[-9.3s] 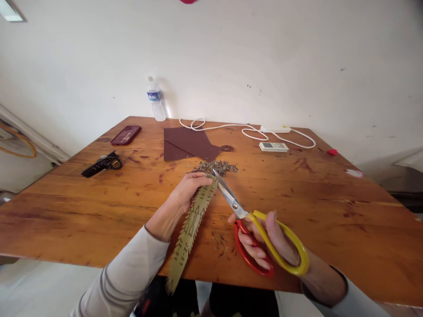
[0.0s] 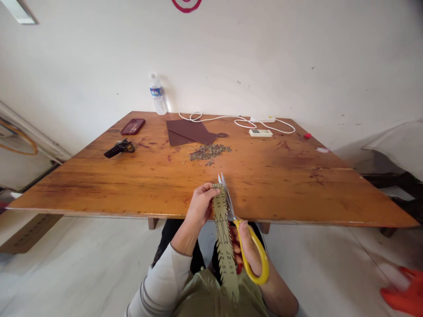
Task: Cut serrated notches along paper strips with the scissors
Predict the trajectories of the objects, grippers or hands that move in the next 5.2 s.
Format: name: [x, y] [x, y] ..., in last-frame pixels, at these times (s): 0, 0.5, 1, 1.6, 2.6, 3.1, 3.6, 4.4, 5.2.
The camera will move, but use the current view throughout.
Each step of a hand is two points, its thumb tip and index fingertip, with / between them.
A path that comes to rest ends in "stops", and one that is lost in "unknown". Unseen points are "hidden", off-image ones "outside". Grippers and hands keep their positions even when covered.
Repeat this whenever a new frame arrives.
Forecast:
olive serrated paper strip: [225, 236] [224, 237] [224, 237] [214, 235] [211, 234] [210, 235] [214, 236] [209, 235] [206, 236]

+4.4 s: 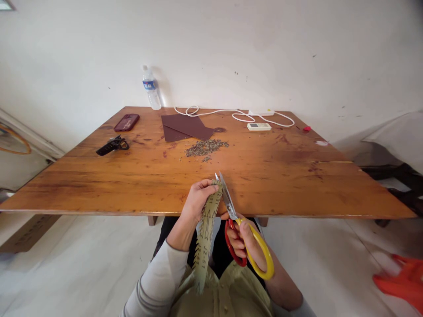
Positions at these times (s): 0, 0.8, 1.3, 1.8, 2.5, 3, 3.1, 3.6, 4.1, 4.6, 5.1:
olive serrated paper strip: [206, 232] [203, 234] [202, 234] [200, 235] [198, 235] [198, 235] [198, 235] [201, 236] [206, 237] [208, 237] [214, 238]
right hand: [241, 218]/[223, 221] [241, 220]/[228, 222] [246, 223]/[228, 224] [242, 223]/[229, 222] [245, 224]/[229, 222] [243, 226]/[230, 221] [241, 226]/[230, 222] [246, 226]/[229, 220] [237, 226]/[227, 221] [242, 224]/[226, 222] [236, 222]/[225, 221]

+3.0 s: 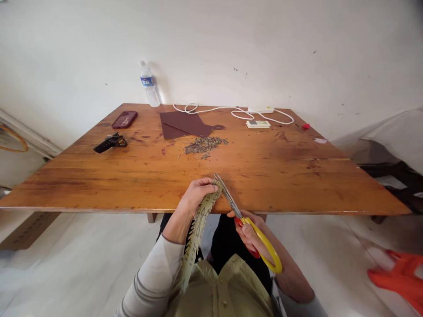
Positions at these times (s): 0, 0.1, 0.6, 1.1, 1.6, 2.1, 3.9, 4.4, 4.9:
scissors with red and yellow handles: [244, 222] [243, 222] [242, 221] [240, 222] [238, 222] [237, 222] [234, 216] [235, 216] hidden
olive serrated paper strip: [196, 232] [196, 232] [199, 233] [204, 233] [206, 233] [212, 234] [214, 220] stops
left hand: [222, 189]/[218, 187] [222, 189]/[218, 187] [221, 187]/[217, 187] [221, 187]/[216, 187] [220, 185]/[215, 186] stops
right hand: [240, 222]/[228, 218] [239, 222]/[228, 219] [243, 222]/[227, 217] [235, 222]/[225, 218] [240, 221]/[224, 219] [233, 219]/[224, 218] [233, 211]/[219, 218] [235, 211]/[222, 218] unknown

